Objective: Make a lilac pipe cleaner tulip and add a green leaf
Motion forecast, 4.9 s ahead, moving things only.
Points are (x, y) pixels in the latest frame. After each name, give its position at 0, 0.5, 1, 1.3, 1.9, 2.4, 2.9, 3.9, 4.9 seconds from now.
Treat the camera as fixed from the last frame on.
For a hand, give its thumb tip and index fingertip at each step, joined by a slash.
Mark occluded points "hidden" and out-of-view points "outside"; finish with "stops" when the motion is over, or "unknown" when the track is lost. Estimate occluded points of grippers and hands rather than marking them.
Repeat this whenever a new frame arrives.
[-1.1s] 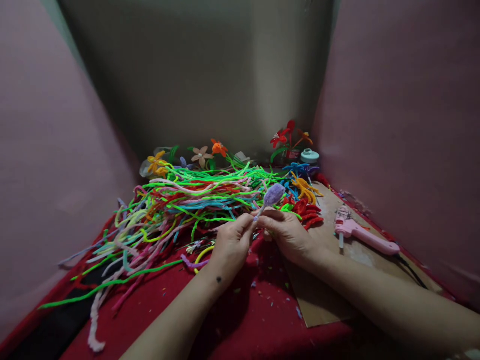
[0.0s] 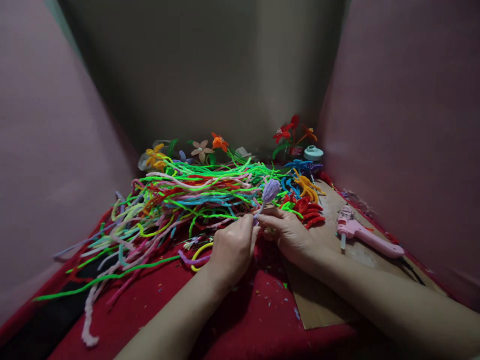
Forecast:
left hand: (254, 227)/(256, 227) (260, 219)/(255, 235) (258, 224)/(259, 235) (257, 221)/(261, 234) (252, 224)/(256, 229) (260, 222)/(258, 235) (259, 222)/(259, 235) (257, 219)/(256, 232) (254, 218)/(259, 237)

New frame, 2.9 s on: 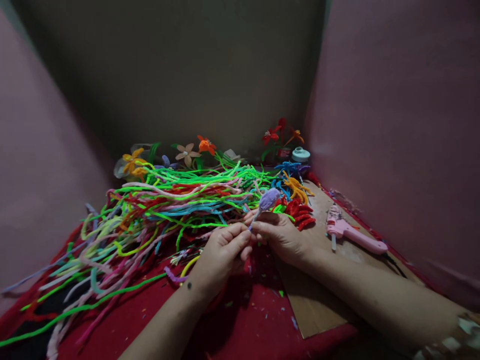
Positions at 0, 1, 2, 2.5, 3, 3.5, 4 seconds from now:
lilac pipe cleaner tulip: (265, 203) (261, 200) (259, 199) (265, 188) (263, 191) (259, 197) (261, 199)
left hand: (253, 232)/(254, 245) (251, 228)/(250, 242) (247, 227)/(254, 248) (258, 249)/(261, 250) (252, 233)/(257, 241) (259, 235)/(257, 232) (251, 232)/(254, 239)
right hand: (253, 225)/(248, 224) (251, 230)/(246, 225) (255, 225)/(249, 229) (260, 212)/(258, 210) (259, 213)/(258, 214) (254, 221)/(250, 221) (251, 228)/(245, 223)

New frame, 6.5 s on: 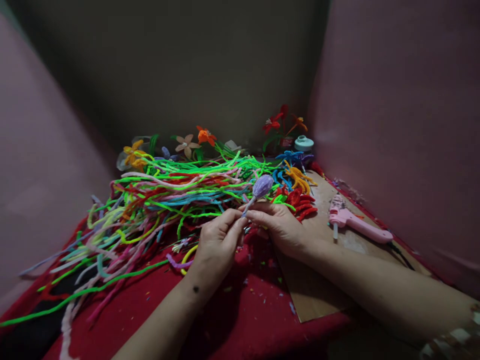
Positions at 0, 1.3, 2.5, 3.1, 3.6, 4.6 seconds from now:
left hand: (249, 220)/(249, 229) (240, 225)/(246, 225) (248, 217)/(251, 228) (246, 224)/(249, 233) (250, 217)/(252, 226) (249, 225)/(247, 223)

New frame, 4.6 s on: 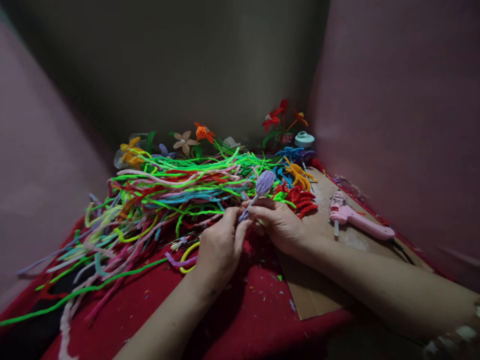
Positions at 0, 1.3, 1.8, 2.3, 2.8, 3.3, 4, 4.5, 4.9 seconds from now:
left hand: (248, 222)/(247, 220) (248, 218)/(252, 230) (251, 218)/(252, 228) (256, 220)/(255, 228) (252, 217)/(251, 231) (240, 224)/(244, 224) (249, 215)/(248, 230) (248, 221)/(252, 234) (250, 218)/(253, 233)

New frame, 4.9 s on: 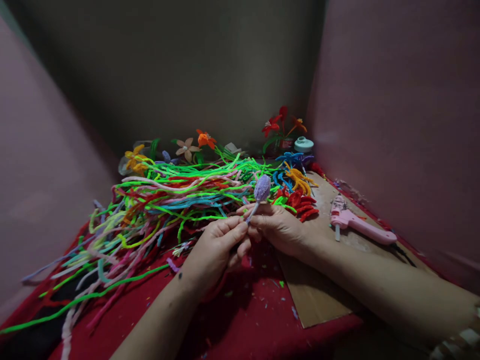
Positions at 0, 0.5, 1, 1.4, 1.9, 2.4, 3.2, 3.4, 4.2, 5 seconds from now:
left hand: (250, 223)/(254, 239) (249, 229)/(250, 228) (244, 227)/(249, 235) (252, 226)/(257, 241) (252, 230)/(254, 235) (244, 228)/(250, 231) (249, 223)/(252, 237) (248, 226)/(252, 240) (243, 215)/(248, 237) (251, 224)/(253, 235)

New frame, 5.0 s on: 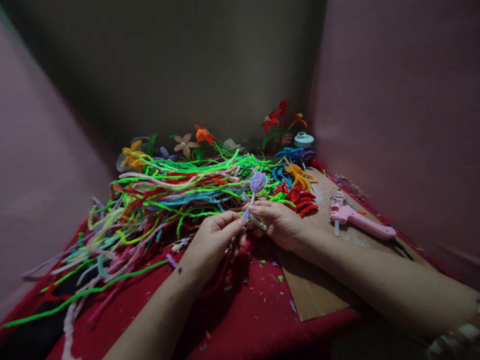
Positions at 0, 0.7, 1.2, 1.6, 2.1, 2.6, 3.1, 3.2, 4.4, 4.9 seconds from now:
lilac pipe cleaner tulip: (257, 187) (256, 187) (256, 189) (256, 185) (256, 185) (261, 188) (262, 191) (262, 190) (265, 189) (265, 193)
left hand: (249, 219)/(251, 230) (251, 220)/(254, 229) (245, 225)/(246, 224) (242, 221)/(246, 223) (250, 217)/(250, 229) (250, 220)/(253, 232) (243, 226)/(246, 231) (242, 224)/(246, 229) (249, 221)/(253, 238) (241, 227)/(243, 224)
right hand: (250, 210)/(245, 211) (249, 211)/(245, 212) (246, 215)/(244, 220) (245, 217)/(236, 213) (247, 215)/(235, 209) (248, 217)/(244, 216) stops

